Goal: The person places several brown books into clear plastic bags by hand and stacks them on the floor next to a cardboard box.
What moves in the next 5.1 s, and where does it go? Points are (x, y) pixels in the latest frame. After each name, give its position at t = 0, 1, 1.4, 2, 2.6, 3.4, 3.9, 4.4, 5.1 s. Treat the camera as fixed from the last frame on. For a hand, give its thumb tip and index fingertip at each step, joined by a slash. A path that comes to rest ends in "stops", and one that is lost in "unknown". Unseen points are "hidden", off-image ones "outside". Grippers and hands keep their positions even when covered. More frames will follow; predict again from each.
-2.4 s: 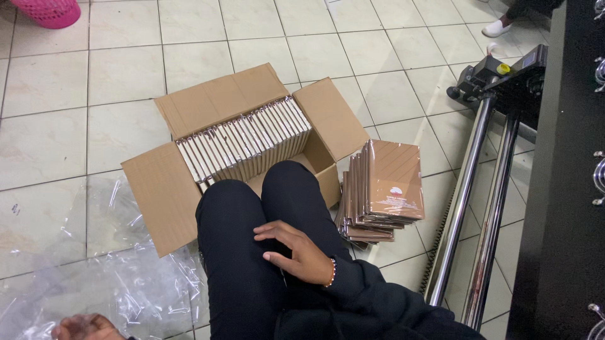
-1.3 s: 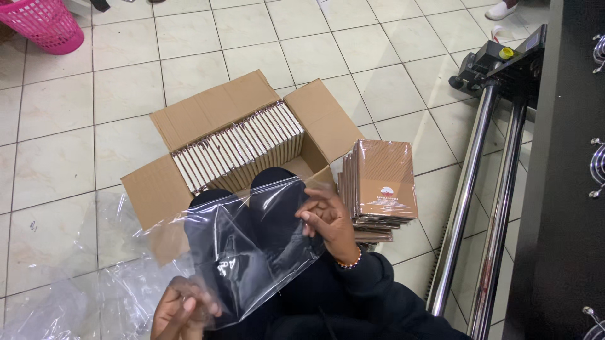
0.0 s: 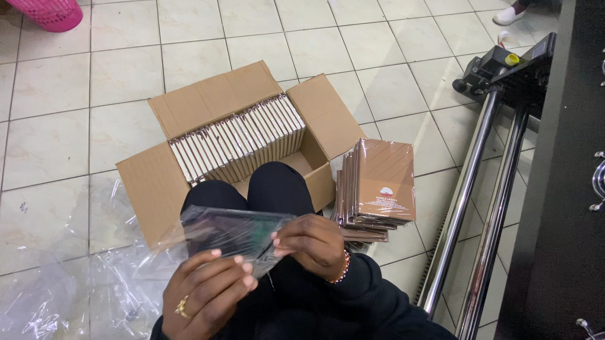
clear plastic bag: (216, 242) (191, 203) (125, 208) (109, 205) (112, 205) (176, 189) (196, 180) (190, 177) (199, 179)
brown book: hidden hidden (194, 198) (209, 195) (212, 186) (293, 228) (264, 255) (261, 261) (292, 237)
left hand: (248, 288)/(250, 280) (216, 242)/(218, 232) (148, 246)/(145, 234) (155, 224)/(154, 214) (158, 223)/(160, 213) (184, 214)/(184, 203) (175, 213)/(178, 200) (177, 215)/(188, 209) (219, 195)/(223, 190)
right hand: (276, 249)/(277, 249) (251, 216)/(240, 220) (178, 144)/(181, 129) (214, 209)/(228, 193) (225, 199)/(226, 201) (336, 273)/(350, 254) (259, 331)/(245, 312) (285, 236)/(294, 212) (322, 228)/(317, 211)

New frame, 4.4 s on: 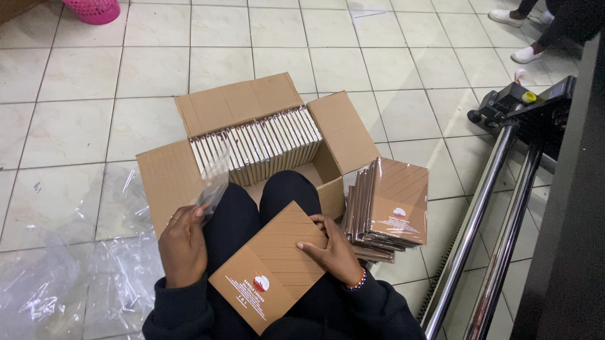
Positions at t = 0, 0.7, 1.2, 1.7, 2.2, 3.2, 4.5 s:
clear plastic bag: (216, 175) (223, 178) (228, 186) (225, 192) (227, 184) (223, 177) (228, 181)
brown book: (272, 266) (306, 246) (300, 250) (300, 237) (288, 234) (264, 239) (271, 239)
left hand: (199, 210)/(208, 206) (241, 196)/(244, 192) (251, 211)/(254, 203) (234, 234)/(238, 213) (227, 229)/(222, 228) (213, 229)/(216, 225) (229, 232)/(230, 208)
right hand: (299, 245)/(309, 221) (337, 241)/(333, 224) (331, 243)/(329, 233) (335, 238)/(346, 238) (323, 244)/(326, 227) (288, 280)/(303, 274) (288, 275)/(287, 264)

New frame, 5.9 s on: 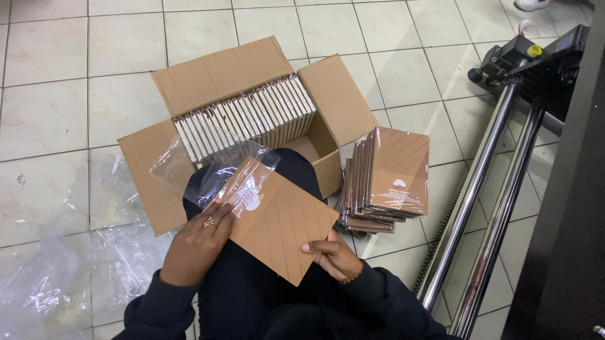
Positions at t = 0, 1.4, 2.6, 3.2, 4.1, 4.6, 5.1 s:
clear plastic bag: (213, 165) (215, 169) (205, 166) (201, 157) (203, 168) (213, 172) (238, 191)
brown book: (274, 221) (276, 222) (271, 218) (263, 218) (259, 221) (259, 216) (253, 204)
left hand: (223, 225)/(232, 216) (219, 203)/(226, 186) (214, 219)/(217, 213) (236, 211)/(243, 185) (253, 191)/(256, 190) (275, 217)/(280, 210) (284, 228)/(288, 217)
right hand: (303, 248)/(299, 211) (305, 250)/(299, 216) (307, 248)/(304, 214) (287, 258)/(285, 230) (288, 263)/(288, 226) (287, 257)/(284, 223) (285, 252)/(288, 212)

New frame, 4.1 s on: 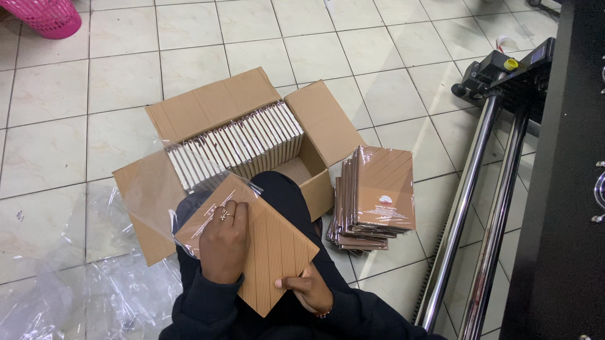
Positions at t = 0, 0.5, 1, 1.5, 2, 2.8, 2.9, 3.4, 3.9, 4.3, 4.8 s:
clear plastic bag: (189, 194) (199, 196) (224, 213) (240, 197) (236, 213) (232, 236) (232, 235) (226, 234) (219, 233) (219, 232) (226, 235)
brown book: (248, 242) (247, 237) (242, 225) (249, 204) (243, 222) (236, 242) (237, 240) (227, 236) (219, 229) (219, 231) (226, 235)
left hand: (238, 213)/(242, 212) (260, 237)/(265, 230) (271, 247)/(274, 236) (285, 240)/(288, 232) (263, 274)/(248, 258) outside outside (260, 283)/(257, 269) (253, 285)/(262, 281) (227, 309)/(222, 297) (214, 305)/(222, 301)
right hand: (276, 283)/(276, 246) (275, 277)/(273, 243) (274, 272)/(277, 232) (279, 252)/(296, 254) (282, 288)/(266, 269) (254, 302)/(234, 300) (255, 302)/(237, 299) (248, 284)/(239, 276) (243, 290)/(235, 264) (279, 270)/(271, 268) (289, 263)/(283, 267)

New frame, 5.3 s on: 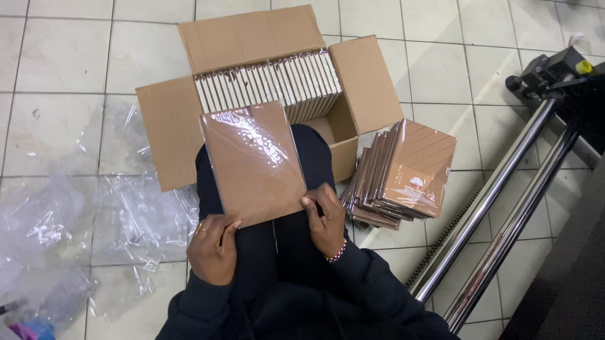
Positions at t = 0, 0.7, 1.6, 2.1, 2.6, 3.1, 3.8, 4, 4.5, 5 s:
clear plastic bag: (255, 165) (263, 158) (265, 159) (267, 156) (269, 191) (338, 228) (309, 188) (306, 182) (434, 157) (464, 172)
brown book: (255, 165) (263, 158) (265, 159) (267, 156) (269, 191) (338, 228) (309, 188) (306, 182) (434, 157) (464, 172)
left hand: (232, 219)/(238, 221) (235, 204)/(231, 205) (259, 211)/(276, 185) (248, 209)/(254, 181) (244, 247)/(258, 237) (303, 253)/(296, 240) (286, 227)/(288, 214) (289, 222)/(288, 208) (397, 187)/(388, 170) (404, 160)/(396, 151)
right hand: (306, 196)/(304, 202) (308, 190)/(312, 195) (322, 204)/(321, 195) (291, 222)/(321, 178) (328, 222)/(308, 210) (398, 229)/(393, 213) (343, 208)/(344, 179) (344, 200)/(340, 183) (460, 178)/(472, 172) (483, 186)/(491, 185)

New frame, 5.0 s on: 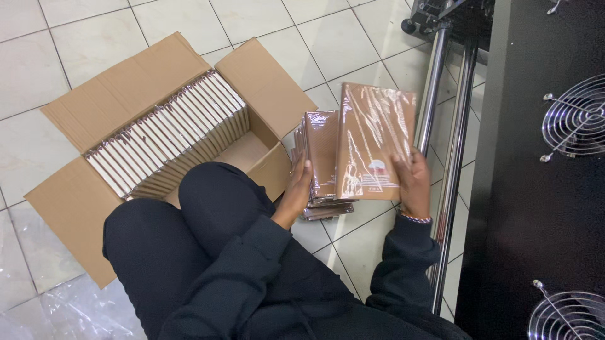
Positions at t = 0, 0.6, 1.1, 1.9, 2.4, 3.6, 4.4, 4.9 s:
clear plastic bag: (375, 142) (340, 150) (343, 156) stops
brown book: (375, 142) (340, 150) (343, 156) stops
clear plastic bag: hidden hidden hidden hidden (108, 322) (108, 322) (105, 318) outside
left hand: (309, 162)/(304, 151) (321, 183)/(310, 156) (303, 169)/(290, 154) outside outside (154, 311)/(159, 308) (156, 302)/(147, 298) outside
right hand: (389, 153)/(400, 146) (346, 167)/(367, 155) (360, 167)/(390, 142) (268, 202)/(266, 193) (171, 293)/(162, 286) (169, 288)/(159, 281) (170, 285)/(159, 280) (173, 282)/(164, 277)

